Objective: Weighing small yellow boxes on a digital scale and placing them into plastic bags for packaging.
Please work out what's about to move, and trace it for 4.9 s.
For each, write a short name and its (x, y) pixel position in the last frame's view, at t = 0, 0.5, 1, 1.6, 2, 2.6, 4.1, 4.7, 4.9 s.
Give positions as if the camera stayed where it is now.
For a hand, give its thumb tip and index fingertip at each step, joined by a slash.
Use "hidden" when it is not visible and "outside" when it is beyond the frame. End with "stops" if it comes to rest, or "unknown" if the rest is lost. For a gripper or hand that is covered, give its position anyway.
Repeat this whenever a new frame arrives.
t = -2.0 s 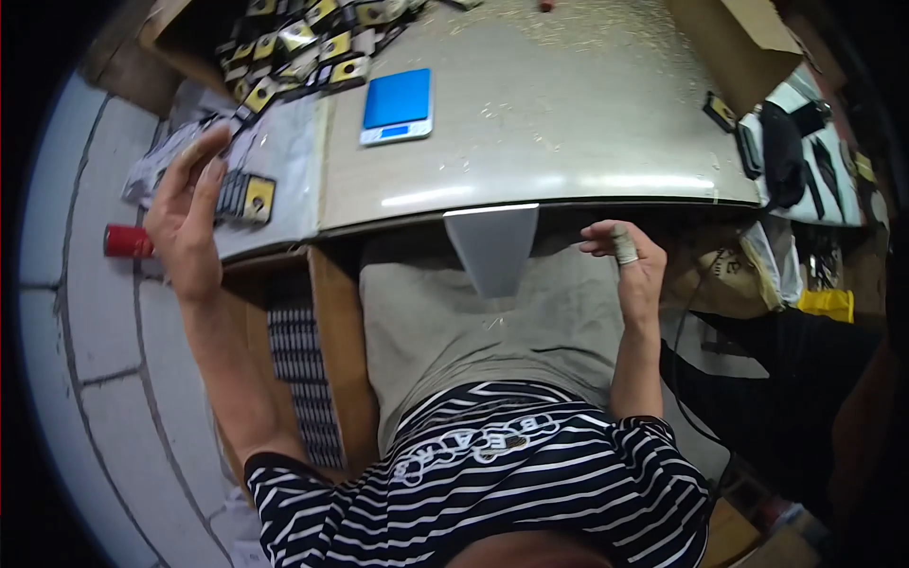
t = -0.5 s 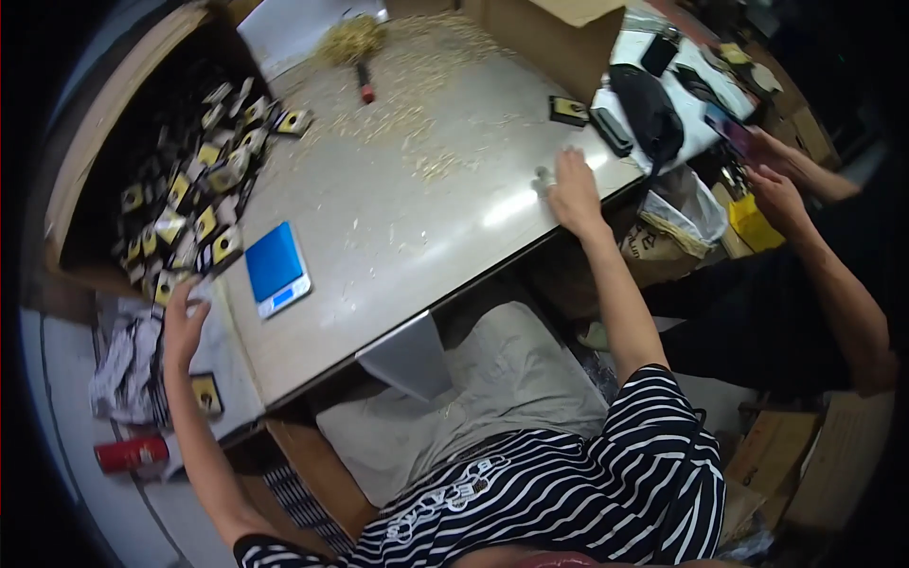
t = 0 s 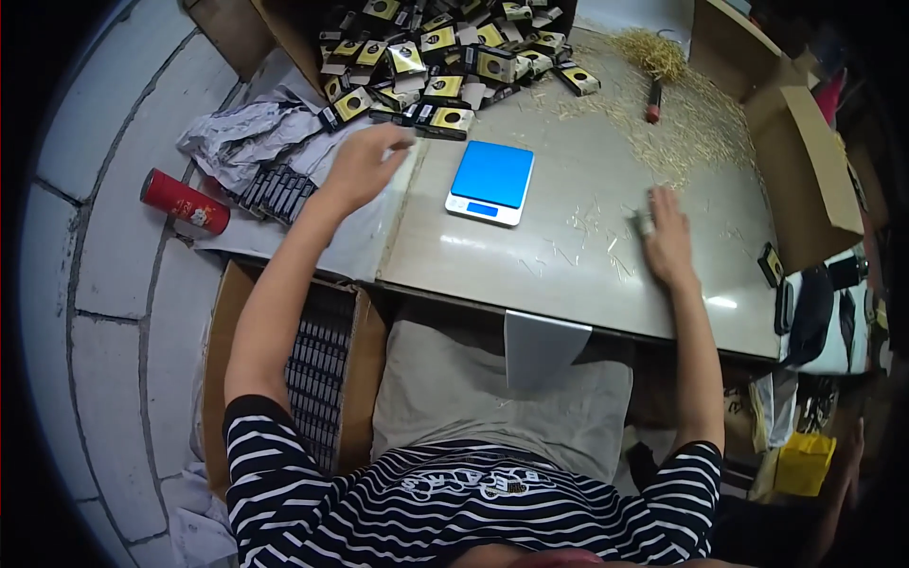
small yellow and black box: (447, 119) (459, 96) (455, 378) (514, 404) (518, 403) (515, 400) (494, 162) (484, 159) (484, 159)
left hand: (408, 159)/(413, 139) (448, 120)/(435, 98) (463, 378)/(467, 336) (520, 391)/(526, 377) (520, 396)/(528, 375) (518, 396)/(527, 371) (478, 320)/(488, 308) stops
right hand: (641, 216)/(661, 191) (626, 194)/(636, 170) (615, 220)/(609, 195) (555, 323)/(545, 285) (554, 394)/(535, 370) (554, 370)/(533, 331) (535, 156)/(530, 154) (630, 200)/(623, 174) (634, 237)/(615, 200)

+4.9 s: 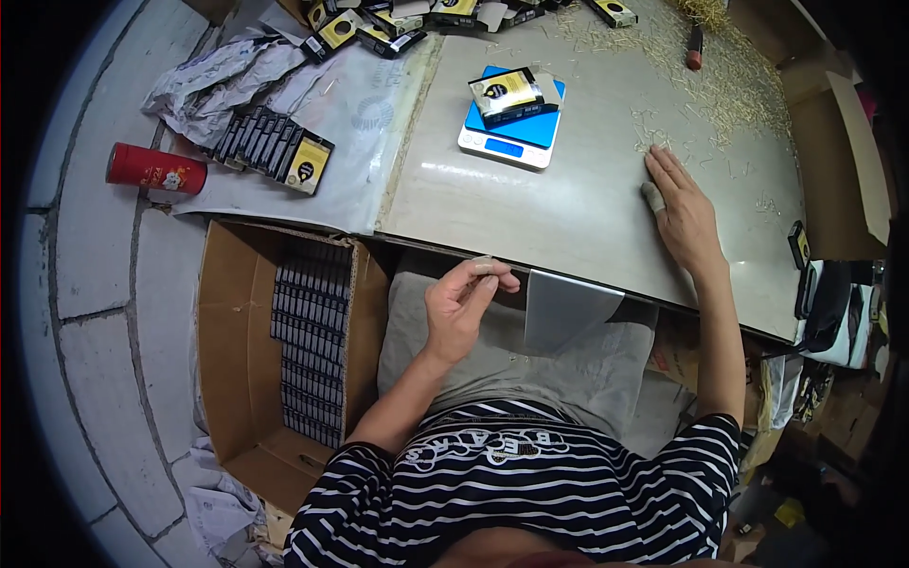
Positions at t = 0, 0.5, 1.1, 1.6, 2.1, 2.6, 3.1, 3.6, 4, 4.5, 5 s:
small yellow and black box: (507, 95) (507, 95) (512, 89) (488, 342) (532, 351) (532, 356) (580, 274) (517, 88) stops
left hand: (492, 279)/(505, 270) (425, 111)/(423, 93) (533, 117)/(507, 64) (498, 345)/(499, 329) (528, 361)/(538, 340) (533, 360)/(538, 346) (488, 307)/(493, 284) (486, 272)/(498, 261) unknown
right hand: (670, 198)/(652, 155) (666, 222)/(658, 191) (640, 260)/(627, 231) (633, 266)/(613, 226) (579, 366)/(561, 340) (579, 356)/(570, 337) (635, 271)/(630, 260) (609, 99)/(605, 94) (671, 190)/(666, 171) (626, 223)/(608, 180) (630, 239)/(627, 198)

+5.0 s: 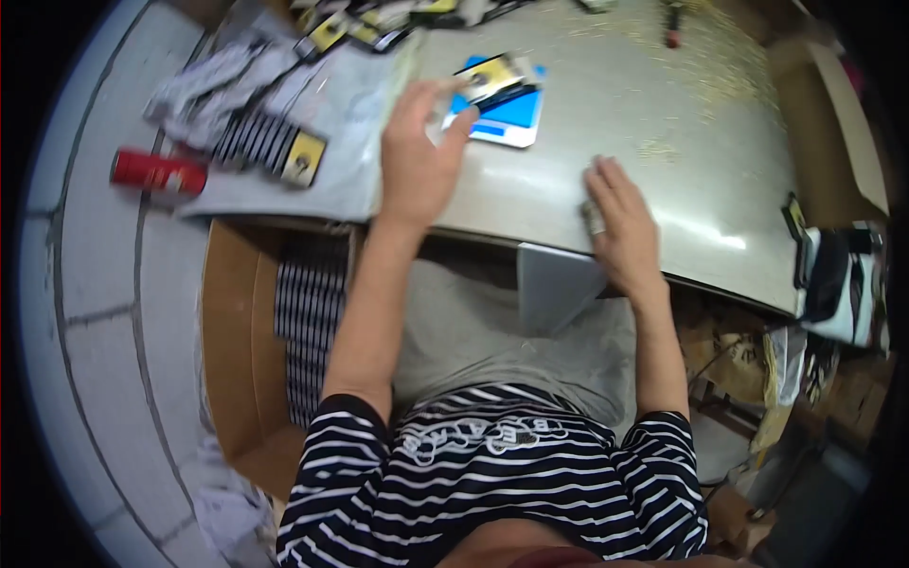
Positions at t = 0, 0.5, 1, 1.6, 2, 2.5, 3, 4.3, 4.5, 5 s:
small yellow and black box: (493, 81) (442, 95) (530, 258) (525, 312) (533, 331) (448, 204) (297, 172) stops
small yellow and black box: (325, 35) (325, 35) (325, 35) (325, 35) (325, 35) (325, 35) (303, 56) (501, 344) (517, 348) (519, 347)
left hand: (466, 121)/(453, 95) (475, 120)/(446, 81) (522, 281)/(490, 218) (532, 324)/(498, 248) (544, 343)/(526, 259) (456, 205)/(442, 189) (313, 74)/(303, 41) (508, 346)/(515, 326) (517, 346)/(522, 329) (510, 356)/(523, 321)
right hand: (598, 214)/(589, 174) (574, 212)/(583, 184) (561, 265)/(551, 229) (542, 296)/(530, 279) (556, 308)/(549, 292) (547, 279)/(537, 245) (567, 178)/(547, 150) (559, 158)/(566, 125) (536, 217)/(523, 173) (579, 343)/(554, 309)

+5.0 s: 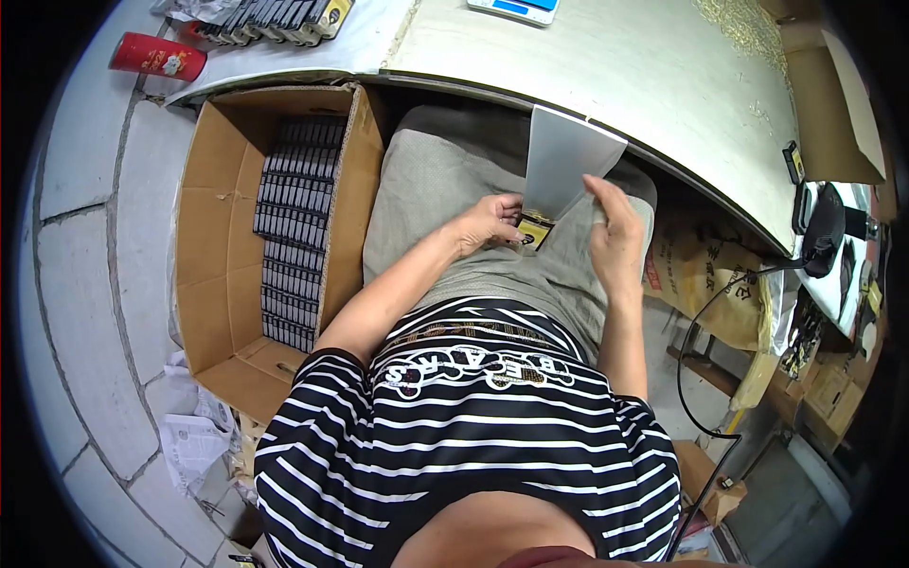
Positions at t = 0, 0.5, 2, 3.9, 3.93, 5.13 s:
small yellow and black box: (531, 231) (531, 226) (531, 230) outside outside outside
left hand: (521, 238)/(537, 206) (532, 214)/(534, 209) (526, 233)/(539, 209) (405, 2)/outside outside outside
right hand: (604, 222)/(584, 177) (617, 98)/(604, 59) (608, 216)/(580, 174) outside (613, 5)/outside (668, 105)/(651, 60)

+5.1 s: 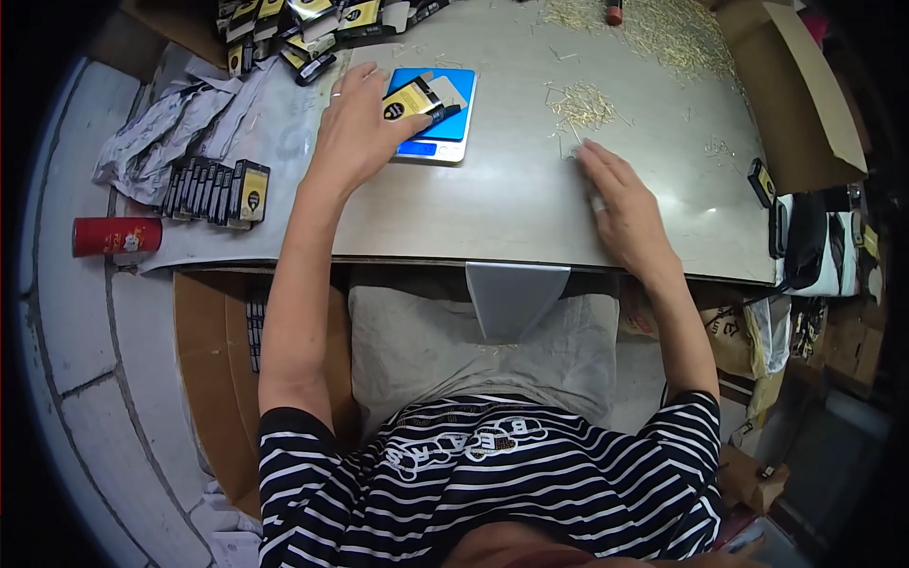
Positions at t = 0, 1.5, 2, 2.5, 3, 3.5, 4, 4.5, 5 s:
small yellow and black box: (413, 105) (501, 345) (488, 349) (484, 372) (484, 364) (487, 360) (474, 357) (487, 349) (481, 346)
left hand: (417, 116)/(379, 79) (499, 349)/(505, 327) (489, 351)/(467, 305) (493, 352)/(459, 300) (495, 347)/(456, 274) (493, 335)/(481, 298) (477, 319)/(466, 284) (486, 322)/(484, 289) (479, 319)/(479, 289)
right hand: (611, 199)/(583, 155) (545, 352)/(522, 324) (553, 341)/(529, 313) (490, 335)/(474, 322) (494, 329)/(481, 319) (495, 326)/(480, 315) (478, 373)/(480, 311) (487, 364)/(495, 309) (491, 366)/(492, 312)

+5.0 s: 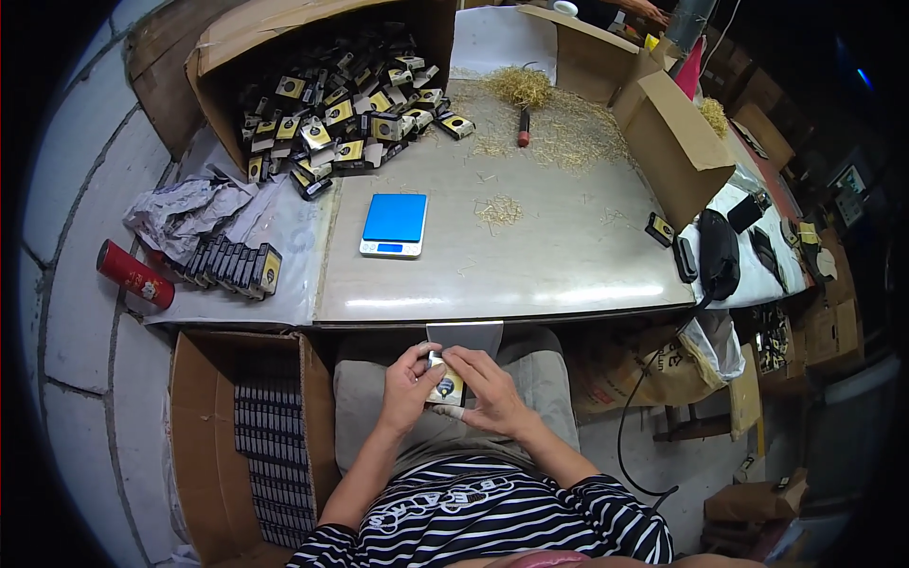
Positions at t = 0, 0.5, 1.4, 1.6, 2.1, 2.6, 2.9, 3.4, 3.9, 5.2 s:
small yellow and black box: (445, 383) (440, 383) (273, 263) (280, 276) (280, 276) (280, 276) (280, 276) (280, 276) (280, 276) hidden
small yellow and black box: hidden hidden hidden hidden hidden (300, 157) (300, 181) (414, 412) (461, 418) (461, 418)
left hand: (441, 367)/(439, 348) (434, 362)/(434, 348) (279, 261)/(279, 233) (292, 225)/(294, 201) (300, 177)/(330, 163) (299, 183)/(318, 164) (306, 171)/(304, 169) (428, 401)/(422, 390) (468, 402)/(468, 398) (468, 420)/(470, 398)
right hand: (456, 406)/(449, 353) (451, 398)/(451, 348) (494, 358)/(488, 342) (521, 295)/(511, 280) (498, 187)/(496, 166) (480, 173)/(485, 151) (483, 227)/(479, 197) (522, 220)/(516, 203) (457, 286)/(453, 258) (480, 406)/(460, 393)

